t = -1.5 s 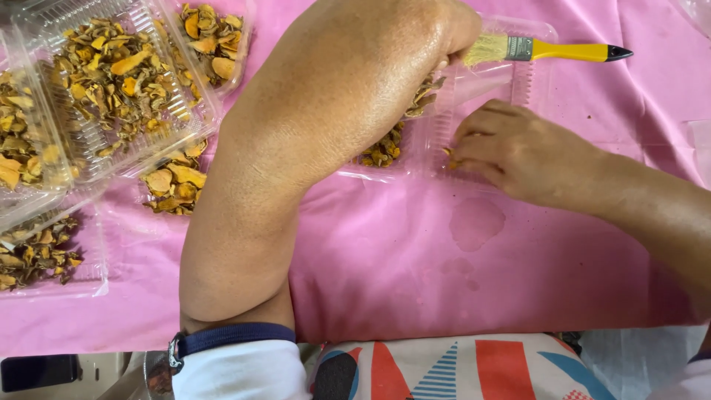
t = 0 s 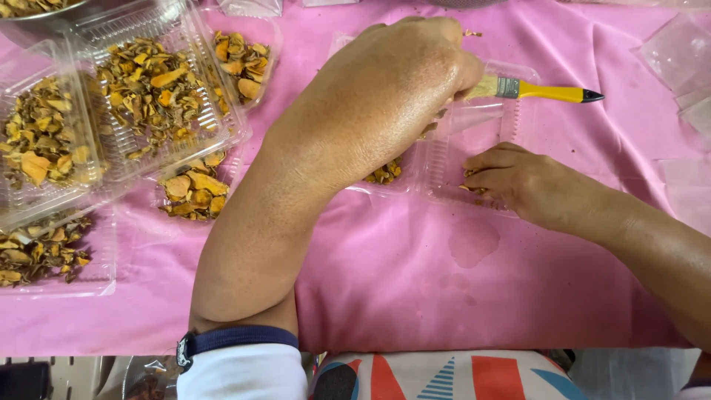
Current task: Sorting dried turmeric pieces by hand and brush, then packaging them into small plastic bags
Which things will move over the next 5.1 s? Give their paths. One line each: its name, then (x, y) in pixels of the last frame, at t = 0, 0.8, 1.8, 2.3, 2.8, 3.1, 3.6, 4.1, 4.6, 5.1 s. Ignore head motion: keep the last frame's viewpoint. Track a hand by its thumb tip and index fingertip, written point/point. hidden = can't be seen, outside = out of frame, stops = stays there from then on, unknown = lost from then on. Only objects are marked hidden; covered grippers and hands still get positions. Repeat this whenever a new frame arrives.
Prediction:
small clear plastic bag of turmeric: (442, 120) (443, 119) (459, 104) (450, 111) (449, 114) (451, 115) (451, 115) (448, 114) (453, 115) (450, 103)
pinch of dried turmeric bits: (471, 174) (483, 153) hidden hidden hidden hidden hidden hidden hidden hidden
pinch of dried turmeric bits: hidden (485, 175) (485, 175) (485, 175) (490, 180) (491, 177) (487, 173) (483, 168) (530, 60) hidden
left hand: (396, 117)/(416, 104) (405, 121)/(421, 111) (435, 93)/(431, 107) (410, 127)/(423, 98) (408, 142)/(428, 93) (412, 135)/(423, 103) (437, 123)/(423, 110) (411, 125)/(417, 108) (408, 124)/(417, 110) (424, 109)/(426, 108)
right hand: (479, 199)/(464, 183) (482, 158)/(474, 152) (467, 71)/(446, 54) (534, 114)/(522, 93) (533, 181)/(484, 172) (542, 202)/(467, 184) (527, 191)/(476, 185) (497, 169)/(483, 172) (508, 82)/(520, 65) (477, 68)/(449, 84)

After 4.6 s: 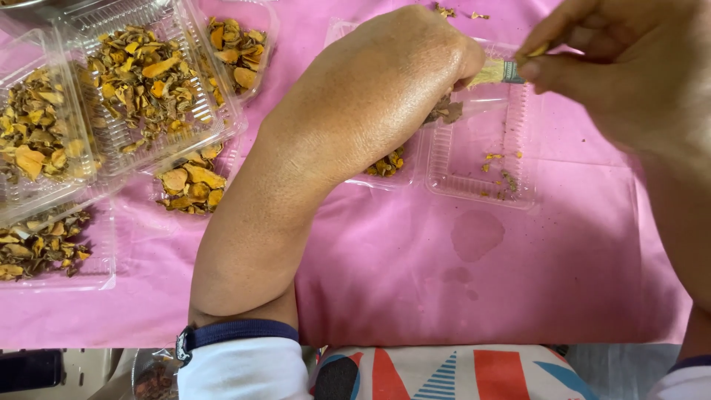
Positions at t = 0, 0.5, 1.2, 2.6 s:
left hand: (405, 119)/(413, 105) (423, 103)/(423, 103) (417, 113)/(417, 104) (418, 101)/(421, 97)
right hand: (513, 71)/(527, 53) (479, 58)/(450, 75) (523, 177)/(483, 170) (519, 168)/(493, 169)

